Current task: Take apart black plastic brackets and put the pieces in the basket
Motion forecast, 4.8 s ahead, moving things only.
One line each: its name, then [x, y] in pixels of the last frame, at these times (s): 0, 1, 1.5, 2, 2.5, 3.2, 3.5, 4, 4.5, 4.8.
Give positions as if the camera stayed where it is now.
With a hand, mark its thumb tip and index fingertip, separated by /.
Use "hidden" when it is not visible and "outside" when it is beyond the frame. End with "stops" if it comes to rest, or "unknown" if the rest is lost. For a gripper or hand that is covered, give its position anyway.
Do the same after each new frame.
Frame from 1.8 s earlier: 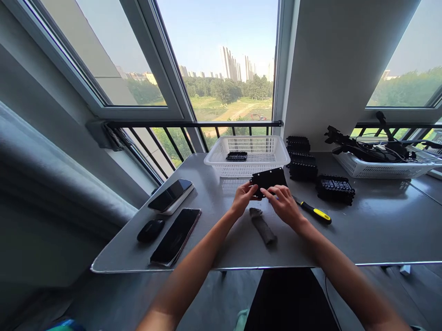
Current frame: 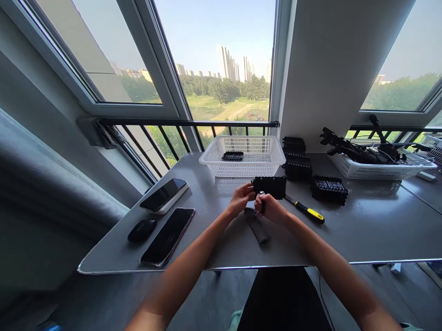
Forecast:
black plastic bracket: [269, 187] [277, 192] [276, 191] [269, 187] [266, 185] [275, 191] [269, 185] [262, 183] [259, 191] [263, 188]
blue utility knife: [262, 204] [266, 202] [267, 202] [274, 196] [281, 194] [268, 201] [268, 201] [277, 191] [275, 193] [280, 190]
right hand: [260, 198]/[261, 204] [266, 195]/[268, 203] [268, 196]/[268, 201] [276, 190]/[277, 196] [285, 186]/[284, 193] [269, 193]/[269, 199] [264, 192]/[267, 198] [267, 189]/[274, 194] [268, 192]/[272, 197] [274, 188]/[277, 192]

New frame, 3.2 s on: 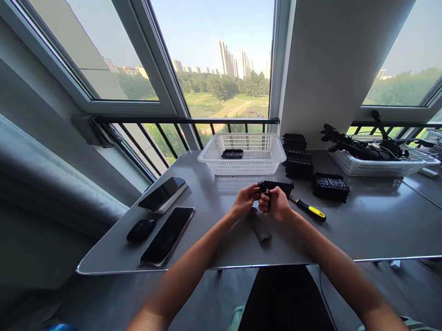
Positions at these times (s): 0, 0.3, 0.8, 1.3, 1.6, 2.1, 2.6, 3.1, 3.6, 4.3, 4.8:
black plastic bracket: [276, 188] [269, 183] [262, 181] [260, 189] [263, 186] [262, 183] [268, 185] [271, 187] [269, 186] [256, 178] [261, 177]
blue utility knife: [269, 200] [269, 199] [277, 189] [276, 191] [281, 188] [270, 196] [269, 200] [270, 200] [272, 197] [272, 192] [282, 188]
left hand: [262, 196]/[264, 188] [259, 191]/[258, 184] [257, 193]/[253, 178] [256, 185]/[254, 190] [258, 187]/[258, 190] [257, 188]/[257, 184] [258, 194]/[262, 189] [259, 195]/[263, 191] [258, 194]/[261, 189] [252, 183]/[248, 179] [251, 180]/[252, 181]
right hand: [270, 191]/[270, 198] [264, 191]/[267, 197] [268, 187]/[275, 192] [268, 190]/[272, 195] [274, 186]/[277, 190] [269, 189]/[268, 196] [268, 192]/[269, 200] [270, 192]/[270, 197] [274, 188]/[274, 194] [260, 195]/[269, 197] [270, 186]/[279, 190]

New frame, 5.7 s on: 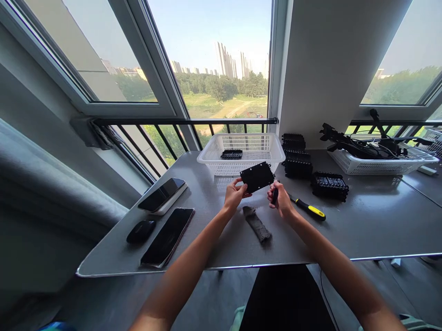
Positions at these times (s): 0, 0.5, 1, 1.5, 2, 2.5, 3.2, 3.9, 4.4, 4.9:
black plastic bracket: [258, 177] [270, 184] [276, 188] [269, 185] [266, 185] [271, 186] [257, 178] [263, 181] [258, 180] [264, 182]
blue utility knife: [275, 194] [265, 202] [268, 202] [275, 197] [283, 192] [272, 199] [277, 189] [282, 188] [279, 190] [269, 197]
left hand: [250, 183]/[246, 180] [260, 191]/[257, 188] [261, 194]/[262, 191] [258, 191]/[257, 187] [256, 188]/[253, 185] [258, 192]/[258, 188] [254, 187]/[245, 181] [256, 185]/[254, 182] [255, 187]/[251, 182] [258, 192]/[255, 187]
right hand: [274, 182]/[273, 190] [266, 193]/[265, 201] [267, 194]/[268, 200] [276, 189]/[276, 194] [285, 184]/[285, 189] [273, 190]/[273, 196] [265, 190]/[273, 192] [273, 186]/[278, 189] [277, 183]/[276, 188] [270, 190]/[269, 198]

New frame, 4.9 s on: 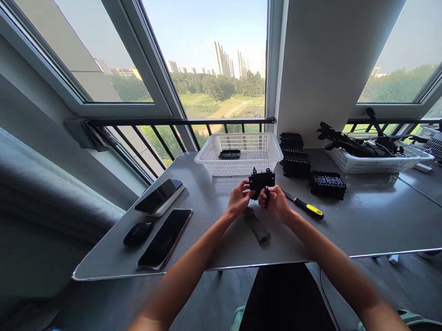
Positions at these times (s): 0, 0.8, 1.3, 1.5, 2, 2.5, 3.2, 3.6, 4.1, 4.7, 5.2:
black plastic bracket: [262, 182] [268, 185] [267, 185] [265, 183] [250, 177] [256, 182] [263, 178] [261, 175] [272, 183] [264, 177] [265, 177]
blue utility knife: [267, 197] [269, 198] [270, 197] [267, 197] [273, 197] [281, 189] [275, 193] [271, 195] [267, 202] [272, 196] [274, 196]
left hand: [256, 192]/[253, 186] [257, 197]/[257, 191] [258, 196]/[257, 191] [256, 195]/[256, 189] [247, 184]/[244, 178] [248, 186]/[250, 181] [253, 187]/[250, 181] [253, 187]/[250, 180] [259, 193]/[258, 186] [253, 187]/[251, 181] [253, 187]/[251, 181]
right hand: [268, 189]/[267, 197] [270, 190]/[270, 195] [270, 188]/[270, 194] [267, 187]/[267, 197] [270, 184]/[272, 192] [270, 187]/[279, 188] unknown

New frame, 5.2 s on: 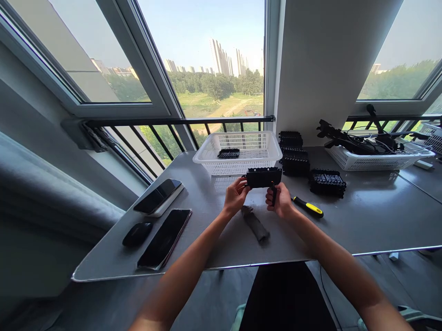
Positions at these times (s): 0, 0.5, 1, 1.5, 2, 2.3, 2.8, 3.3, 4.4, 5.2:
black plastic bracket: [264, 177] [253, 172] [254, 172] [260, 180] [250, 181] [251, 182] [245, 182] [250, 184] [258, 184] [258, 185]
blue utility knife: [274, 195] [261, 199] [261, 204] stops
flat file with yellow and black handle: [296, 200] [296, 200] [296, 200] [296, 200] [296, 200] [295, 202] [306, 176] [282, 175] [270, 184] [274, 182]
left hand: [252, 186]/[250, 180] [245, 183]/[242, 176] [246, 184]/[243, 178] [242, 179]/[244, 176] [247, 184]/[242, 177] [247, 183]/[242, 177] [242, 181]/[237, 177] [246, 184]/[243, 178] [252, 183]/[250, 178] [252, 184]/[250, 179]
right hand: [274, 186]/[274, 193] [256, 200]/[259, 199] [269, 183]/[268, 184] [272, 181]/[273, 181] [287, 189]/[286, 184] [290, 199]/[291, 195] [301, 174]/[297, 182] [283, 176]/[282, 184] [275, 183]/[286, 191] [278, 180]/[289, 190]

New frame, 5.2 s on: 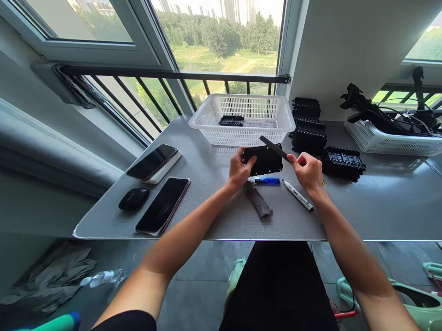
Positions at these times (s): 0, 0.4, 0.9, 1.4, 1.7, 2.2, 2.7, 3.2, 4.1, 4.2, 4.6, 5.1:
black plastic bracket: [263, 160] [261, 159] [261, 159] [261, 160] [261, 159] [263, 160] [263, 161] [265, 162] [265, 168] [266, 167] [264, 157] [268, 170]
left hand: [256, 158]/[254, 152] [255, 157]/[253, 151] [254, 156]/[252, 150] [255, 157]/[253, 151] [255, 157]/[253, 151] [258, 159]/[255, 152] [258, 159]/[256, 151] [260, 160]/[258, 152] [265, 159]/[258, 160] [263, 156]/[260, 157] [250, 148]/[255, 148] [269, 165]/[267, 157]
right hand: [287, 156]/[298, 169] [290, 155]/[299, 168] [292, 154]/[301, 168] [284, 158]/[295, 170] [284, 159]/[295, 171] [286, 157]/[296, 171] [292, 154]/[300, 169] [288, 156]/[297, 160] [282, 161]/[284, 164] [284, 159]/[285, 163] [281, 165]/[281, 155] [286, 157]/[286, 154]

